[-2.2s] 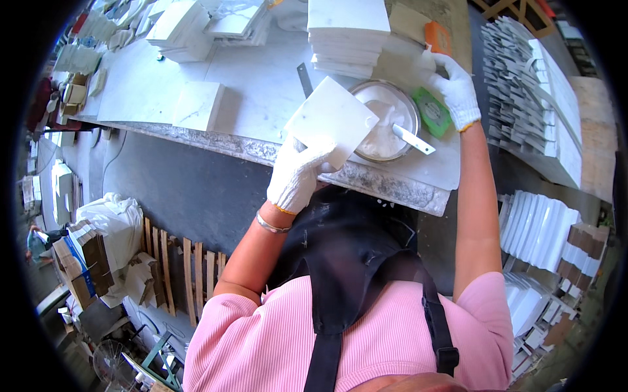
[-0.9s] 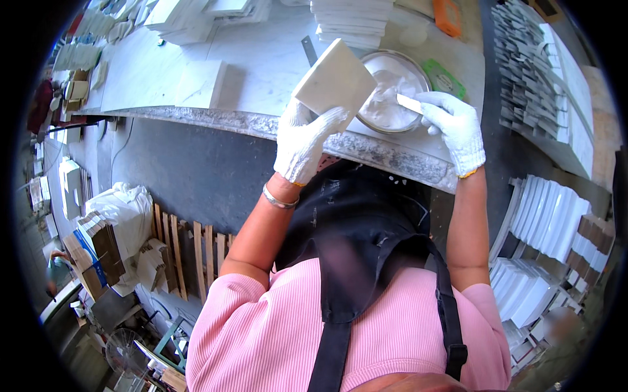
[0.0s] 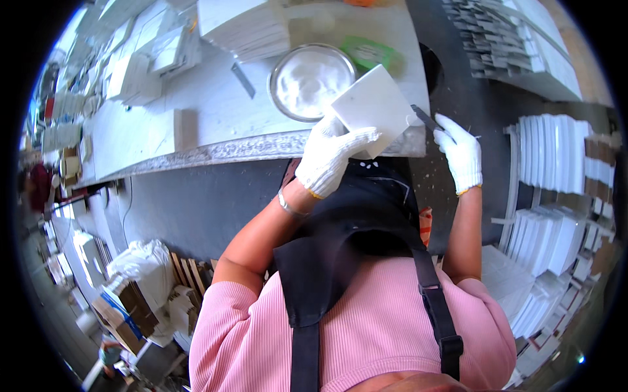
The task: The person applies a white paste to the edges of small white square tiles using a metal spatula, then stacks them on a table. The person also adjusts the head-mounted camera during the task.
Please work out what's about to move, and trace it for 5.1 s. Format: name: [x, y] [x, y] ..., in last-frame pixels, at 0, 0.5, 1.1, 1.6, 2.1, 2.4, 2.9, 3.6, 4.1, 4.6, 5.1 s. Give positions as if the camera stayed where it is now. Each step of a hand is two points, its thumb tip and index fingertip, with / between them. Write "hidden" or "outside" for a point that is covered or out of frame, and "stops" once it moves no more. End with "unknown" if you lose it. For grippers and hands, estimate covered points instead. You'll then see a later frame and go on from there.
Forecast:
small white square tile: [374, 110] [404, 101] [402, 103] [401, 103] [401, 102] [401, 103] [402, 102] [404, 103] [404, 103] [405, 100] [397, 106]
flat metal spatula: [427, 120] [445, 111] [426, 106] [415, 105] [411, 107] [415, 110] [421, 110] [462, 135] [448, 163] [470, 162] [379, 69]
left hand: [373, 129]/[368, 104] [399, 118]/[376, 91] [391, 137]/[392, 96] [392, 139]/[388, 92] [395, 139]/[385, 88] [393, 137]/[386, 89] [394, 136]/[386, 89] [469, 163]/[457, 136] [457, 182]/[447, 170] [426, 147]/[417, 123] [404, 127]/[392, 81]
right hand: [438, 131]/[439, 119] [452, 129]/[448, 125] [436, 122]/[435, 108] [424, 125]/[422, 106] [426, 124]/[422, 109] [425, 126]/[421, 110] [430, 132]/[429, 114] [459, 167]/[472, 143] [457, 185]/[453, 179] [467, 175]/[465, 176] [399, 82]/[394, 68]

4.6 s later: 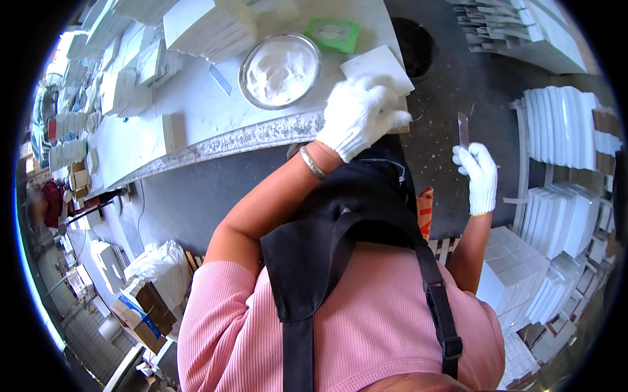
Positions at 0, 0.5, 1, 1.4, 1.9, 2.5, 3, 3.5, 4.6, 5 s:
small white square tile: [378, 74] [376, 83] [388, 98] [417, 105] [415, 106] [417, 123] [415, 126] [422, 135] [429, 120] [433, 116]
flat metal spatula: [463, 134] [337, 46] [300, 72] stops
left hand: [406, 120]/[394, 97] [385, 103]/[365, 58] [388, 131]/[371, 67] [405, 139]/[381, 64] [402, 114]/[408, 102] [399, 125]/[405, 112] [399, 128]/[404, 117] [395, 116]/[407, 119] [392, 132]/[405, 128] [393, 153]/[404, 122]
right hand: [461, 148]/[460, 150] [361, 55]/[356, 43] [399, 38]/[395, 35] [443, 106]/[427, 99] [417, 129]/[455, 89] [462, 102]/[447, 86] [457, 151]/[450, 126] [452, 137]/[442, 121] [464, 126]/[451, 114] [464, 127]/[455, 111]

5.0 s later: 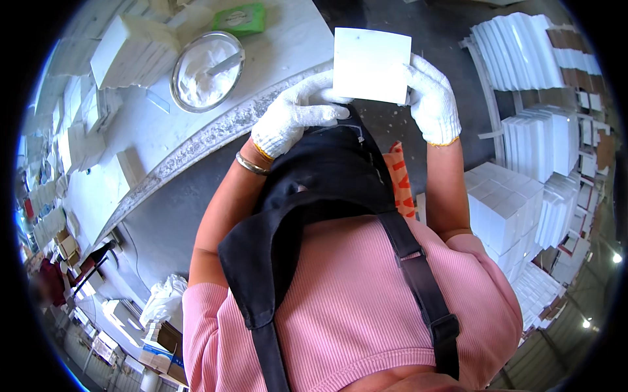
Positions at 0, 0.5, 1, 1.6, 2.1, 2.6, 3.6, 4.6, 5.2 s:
small white square tile: [371, 66] [355, 64] [140, 121] [72, 145] [68, 150] [71, 143] [64, 157] stops
left hand: [337, 112]/[342, 81] [310, 84]/[322, 63] [127, 156]/[136, 140] [67, 154]/[72, 152] [67, 163]/[58, 175] [81, 140]/[61, 161] [184, 106]/[154, 98] [185, 134]/[182, 126] [181, 137]/[199, 132]
right hand: [406, 66]/[394, 54] [388, 63]/[374, 47] [321, 49]/[309, 39] [336, 48]/[328, 40] [337, 49]/[329, 42] [344, 53]/[339, 45] [305, 51]/[298, 41] [319, 38]/[311, 33] [334, 50]/[330, 50]

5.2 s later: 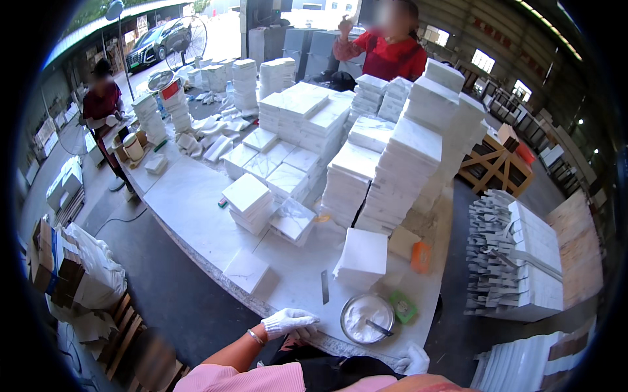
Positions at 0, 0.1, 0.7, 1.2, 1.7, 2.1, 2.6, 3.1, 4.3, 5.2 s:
left hand: [313, 318]/[317, 322] [312, 318]/[316, 324] [312, 319]/[316, 321] [252, 315]/[255, 314] [202, 306]/[205, 307] [180, 300]/[184, 301] [159, 301]/[162, 304] [128, 277]/[132, 280] [99, 140]/[106, 143] [120, 138]/[128, 141]
right hand: [413, 348]/[409, 344] [412, 348]/[408, 344] [411, 347]/[408, 343] [416, 344]/[412, 339] [351, 297]/[338, 296] [190, 243]/[192, 246] [172, 211]/[173, 214] [145, 187]/[154, 186] [131, 124]/[137, 127] [137, 132]/[140, 131]

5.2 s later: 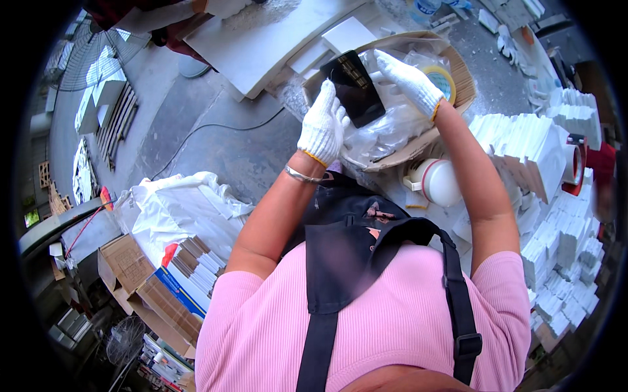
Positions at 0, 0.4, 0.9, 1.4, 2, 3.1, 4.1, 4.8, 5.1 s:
left hand: [325, 83]/[338, 80] [326, 81]/[338, 81] [261, 127]/[283, 120] [324, 164]/[339, 161] [409, 224]/[409, 221] [465, 299]/[457, 283] [485, 233]/[472, 245] [478, 268]/[462, 262] [483, 269]/[465, 267]
right hand: [381, 69]/[375, 55] [377, 67]/[373, 50] [463, 109]/[444, 87] [487, 177]/[471, 149] [488, 257]/[486, 229] [468, 283]/[471, 264] [471, 252]/[463, 237] [478, 260]/[464, 254] [471, 273]/[460, 261]

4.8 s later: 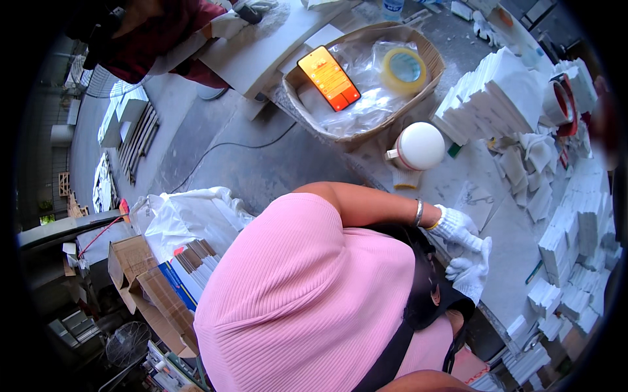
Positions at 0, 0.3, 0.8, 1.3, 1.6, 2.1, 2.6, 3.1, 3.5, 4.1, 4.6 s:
left hand: [482, 249]/[466, 248] [488, 249]/[468, 252] [487, 232]/[470, 236] [487, 226]/[468, 236] [486, 224]/[468, 233] [473, 232]/[458, 236] [476, 232]/[463, 236] [476, 237]/[459, 238] [476, 243]/[465, 227] [464, 224]/[461, 226] [478, 318]/[483, 304]
right hand: [484, 245]/[470, 244] [478, 262]/[467, 253] [501, 253]/[489, 239] [492, 249]/[484, 232] [503, 255]/[494, 234] [499, 226]/[485, 204] [513, 246]/[500, 220] [512, 254]/[504, 224] [506, 255]/[499, 227] [459, 259]/[471, 235] [454, 310]/[471, 295]

